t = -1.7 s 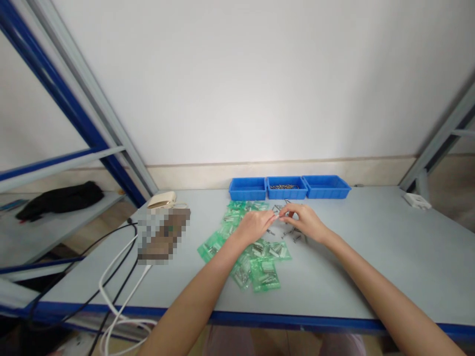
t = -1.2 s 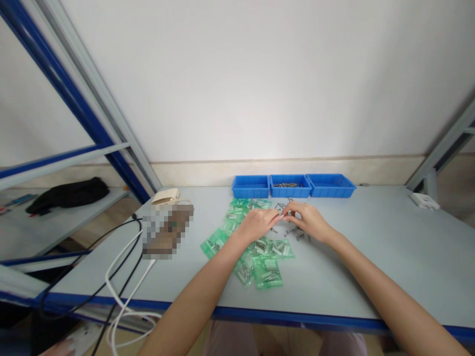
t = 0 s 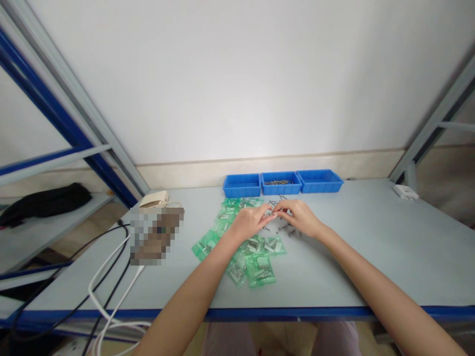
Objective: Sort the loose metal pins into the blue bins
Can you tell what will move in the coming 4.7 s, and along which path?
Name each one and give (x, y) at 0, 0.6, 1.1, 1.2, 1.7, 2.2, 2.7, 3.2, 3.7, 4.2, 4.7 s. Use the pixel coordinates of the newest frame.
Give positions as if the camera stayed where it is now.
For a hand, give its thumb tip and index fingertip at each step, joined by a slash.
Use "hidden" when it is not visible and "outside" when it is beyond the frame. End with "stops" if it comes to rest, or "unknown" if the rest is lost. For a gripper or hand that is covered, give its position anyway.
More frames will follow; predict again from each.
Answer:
metal pin: (272, 214) (273, 212) (273, 212) (273, 211) (272, 213) (277, 178) hidden hidden hidden hidden hidden
metal pin: (266, 228) (266, 228) (266, 228) (266, 228) (266, 228) (266, 228) (263, 226) (261, 223) (258, 220) (260, 218) (266, 209)
left hand: (274, 216)/(269, 211) (272, 215)/(270, 211) (272, 215)/(270, 213) (271, 214)/(267, 215) (270, 213)/(265, 218) (255, 199)/(250, 209) (255, 203)/(250, 201) (249, 214)/(248, 203) (245, 210)/(248, 203) (253, 207)/(255, 205) (264, 210)/(266, 202)
right hand: (275, 212)/(273, 215) (276, 212)/(272, 213) (275, 211)/(272, 215) (274, 213)/(271, 215) (274, 214)/(272, 213) (281, 179)/(280, 182) (258, 222)/(257, 220) (257, 225)/(253, 216) (260, 221)/(262, 222) (264, 215)/(264, 213) (268, 205)/(267, 208)

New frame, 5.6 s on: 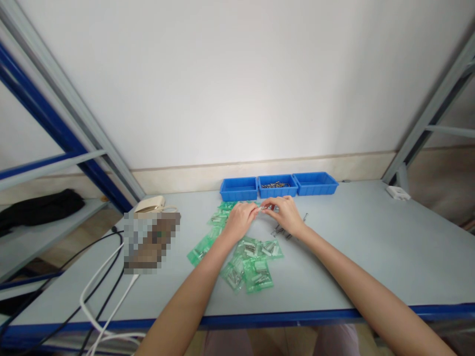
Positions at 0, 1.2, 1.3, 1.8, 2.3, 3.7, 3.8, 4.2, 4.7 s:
left hand: (259, 209)/(256, 217) (259, 208)/(258, 215) (259, 208)/(259, 214) (259, 207)/(258, 214) (260, 207)/(259, 214) (251, 200)/(251, 215) (245, 196)/(247, 211) (245, 197)/(246, 213) (249, 201)/(248, 216)
right hand: (262, 209)/(261, 207) (262, 209)/(261, 211) (263, 207)/(260, 209) (262, 209)/(260, 208) (263, 209)/(262, 210) (275, 179)/(276, 176) (277, 189)/(278, 188) (280, 209)/(281, 208) (281, 209)/(279, 210)

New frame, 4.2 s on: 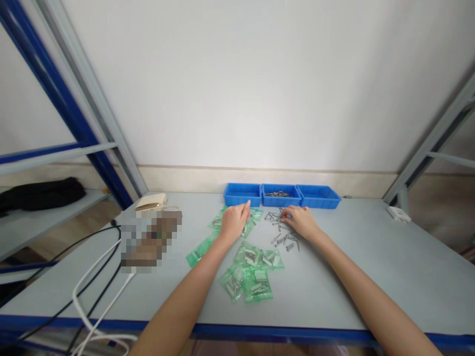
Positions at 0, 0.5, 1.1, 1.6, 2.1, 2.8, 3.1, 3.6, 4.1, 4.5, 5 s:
metal pin: hidden hidden (277, 216) (268, 216) stops
left hand: (250, 203)/(249, 219) (253, 207)/(251, 222) (259, 211)/(256, 222) (267, 221)/(267, 220) (265, 217)/(264, 225) (265, 216)/(264, 225) (266, 217)/(266, 222) (266, 217)/(266, 224) stops
right hand: (282, 218)/(282, 217) (283, 219)/(281, 219) (277, 217)/(277, 219) (270, 216)/(269, 215) (270, 220)/(269, 219) (270, 219)/(267, 216) (271, 219)/(267, 219) (271, 218)/(268, 219) (271, 220)/(268, 219) stops

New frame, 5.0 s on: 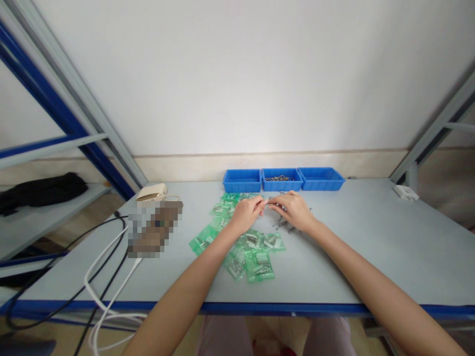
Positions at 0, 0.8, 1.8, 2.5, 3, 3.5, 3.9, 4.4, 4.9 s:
left hand: (267, 202)/(265, 212) (266, 202)/(265, 211) (274, 217)/(270, 219) (272, 208)/(270, 217) (275, 209)/(274, 216) (277, 211)/(275, 211) stops
right hand: (270, 207)/(269, 206) (269, 206)/(266, 201) (281, 216)/(277, 213) (279, 211)/(275, 209) (280, 210)/(275, 207) (281, 211)/(277, 213) (282, 210)/(279, 212) (283, 210)/(279, 213) (282, 210)/(281, 217)

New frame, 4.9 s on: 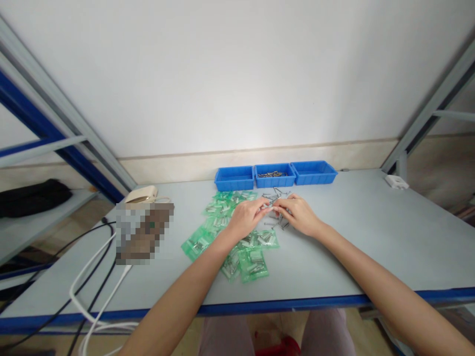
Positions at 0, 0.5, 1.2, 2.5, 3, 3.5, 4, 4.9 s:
metal pin: (272, 208) (273, 208) (265, 174) hidden hidden hidden hidden hidden
left hand: (271, 209)/(268, 208) (272, 210)/(270, 210) (249, 189)/(254, 206) (260, 204)/(260, 206) (263, 204)/(261, 204) (263, 205)/(263, 207) (264, 206)/(264, 205) (262, 204)/(261, 210)
right hand: (275, 207)/(274, 214) (274, 208)/(273, 213) (270, 175)/(271, 177) (261, 202)/(261, 202) (265, 203)/(264, 206) (268, 199)/(267, 206) (267, 204)/(265, 206) (266, 205)/(264, 206)

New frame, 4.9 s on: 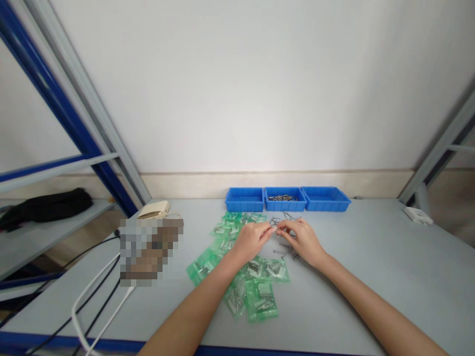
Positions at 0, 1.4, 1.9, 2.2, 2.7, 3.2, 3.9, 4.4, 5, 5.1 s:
metal pin: (275, 228) (274, 227) (307, 188) hidden hidden hidden hidden hidden hidden hidden
metal pin: hidden hidden hidden hidden (294, 225) (277, 231) (276, 226) (276, 227) hidden hidden
left hand: (274, 229)/(272, 235) (272, 228)/(268, 240) (265, 219)/(264, 235) (266, 220)/(264, 236) (268, 225)/(267, 234) (276, 234)/(272, 236) (272, 228)/(271, 236) stops
right hand: (277, 231)/(275, 231) (278, 231)/(275, 230) (310, 191)/(308, 195) (303, 210)/(304, 211) (295, 225)/(295, 227) (277, 234)/(280, 231) (279, 234)/(276, 230) (281, 228)/(280, 230) (292, 220)/(290, 218) (288, 225)/(286, 224)

